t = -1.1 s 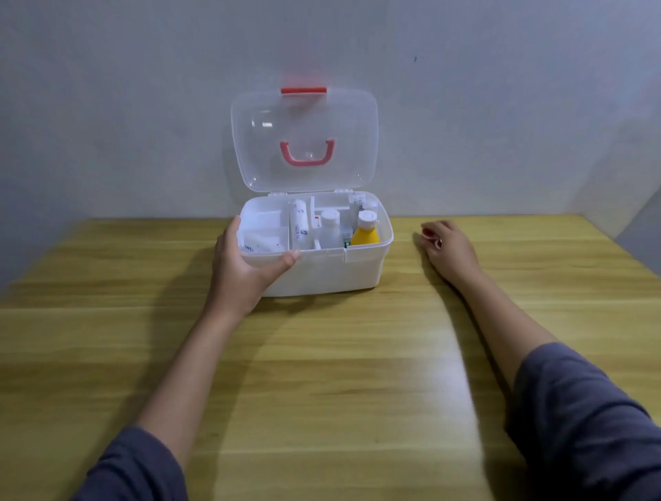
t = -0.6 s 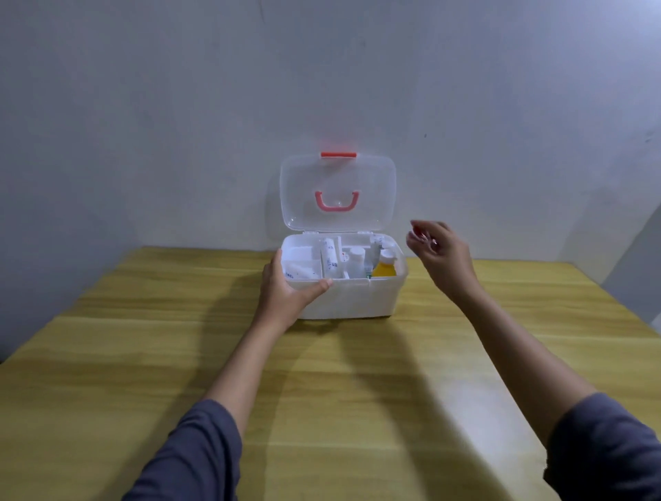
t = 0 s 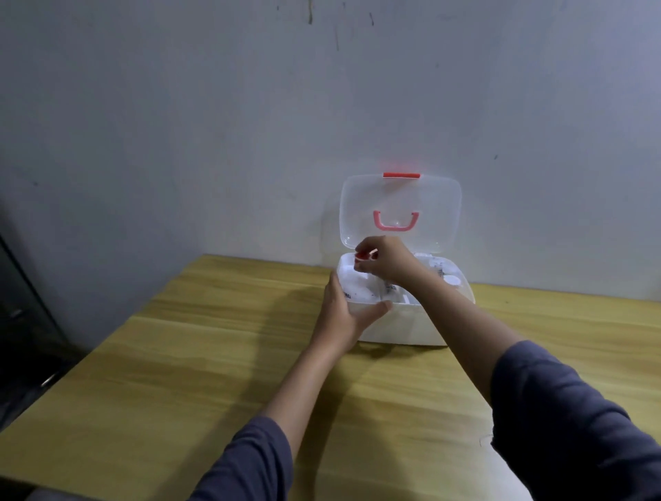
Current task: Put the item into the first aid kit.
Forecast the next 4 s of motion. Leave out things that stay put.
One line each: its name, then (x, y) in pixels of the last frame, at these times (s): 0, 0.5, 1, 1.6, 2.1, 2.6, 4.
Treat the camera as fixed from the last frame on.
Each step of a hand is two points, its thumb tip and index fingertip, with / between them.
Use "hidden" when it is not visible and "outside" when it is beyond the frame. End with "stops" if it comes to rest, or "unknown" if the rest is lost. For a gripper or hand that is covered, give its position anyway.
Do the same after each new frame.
red and white tape roll: (362, 259) (351, 268) stops
red and white tape roll: hidden (364, 259) (367, 263) (371, 267) (367, 267) stops
right hand: (356, 265)/(357, 254) (348, 272)/(349, 260) (364, 255)/(369, 257) (364, 276)/(359, 264) (361, 277)/(360, 261) (363, 277)/(359, 264) (452, 181)/(450, 181)

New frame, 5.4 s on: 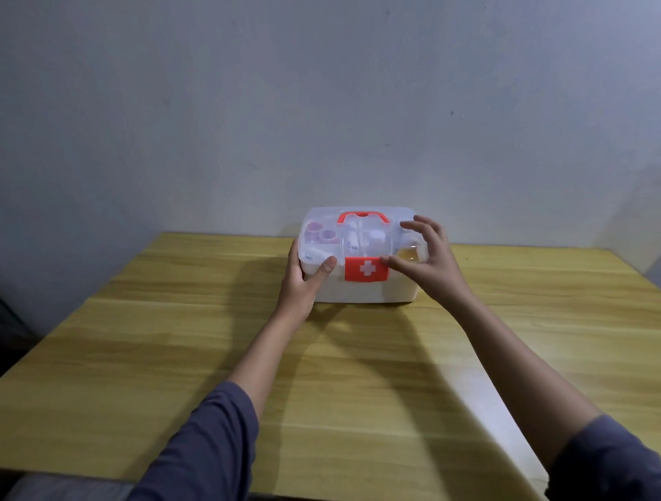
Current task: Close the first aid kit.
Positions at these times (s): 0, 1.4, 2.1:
white first aid kit with clear lid: (362, 258) (411, 247) (417, 237)
left hand: (338, 257)/(314, 234) (390, 244)/(358, 221) (400, 231)/(359, 219)
right hand: (383, 259)/(399, 227) (426, 264)/(468, 226) (435, 251)/(471, 225)

